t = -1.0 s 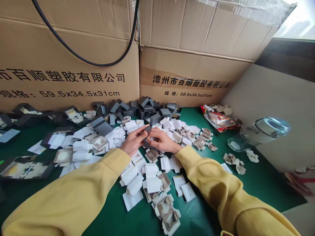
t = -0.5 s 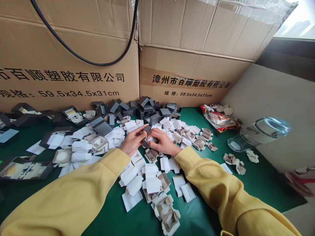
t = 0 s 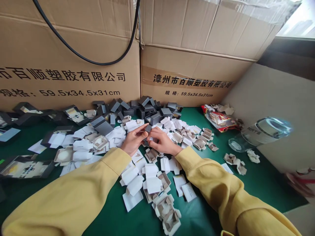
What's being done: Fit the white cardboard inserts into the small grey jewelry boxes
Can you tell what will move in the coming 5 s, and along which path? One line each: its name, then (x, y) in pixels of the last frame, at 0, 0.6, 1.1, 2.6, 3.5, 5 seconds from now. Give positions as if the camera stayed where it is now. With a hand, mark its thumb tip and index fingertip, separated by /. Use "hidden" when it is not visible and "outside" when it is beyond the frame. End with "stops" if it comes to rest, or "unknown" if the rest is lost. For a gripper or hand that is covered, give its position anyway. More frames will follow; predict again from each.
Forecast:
small grey jewelry box: (147, 134) (147, 133) (146, 133) (150, 127) stops
left hand: (148, 132)/(148, 124) (147, 131)/(148, 124) (144, 129)/(146, 124) (151, 132)/(152, 131) (153, 134)/(152, 133) (152, 132)/(152, 129)
right hand: (150, 142)/(149, 143) (148, 142)/(147, 142) (148, 146)/(142, 141) (154, 131)/(154, 132) (152, 134)/(153, 132) (155, 131)/(154, 131)

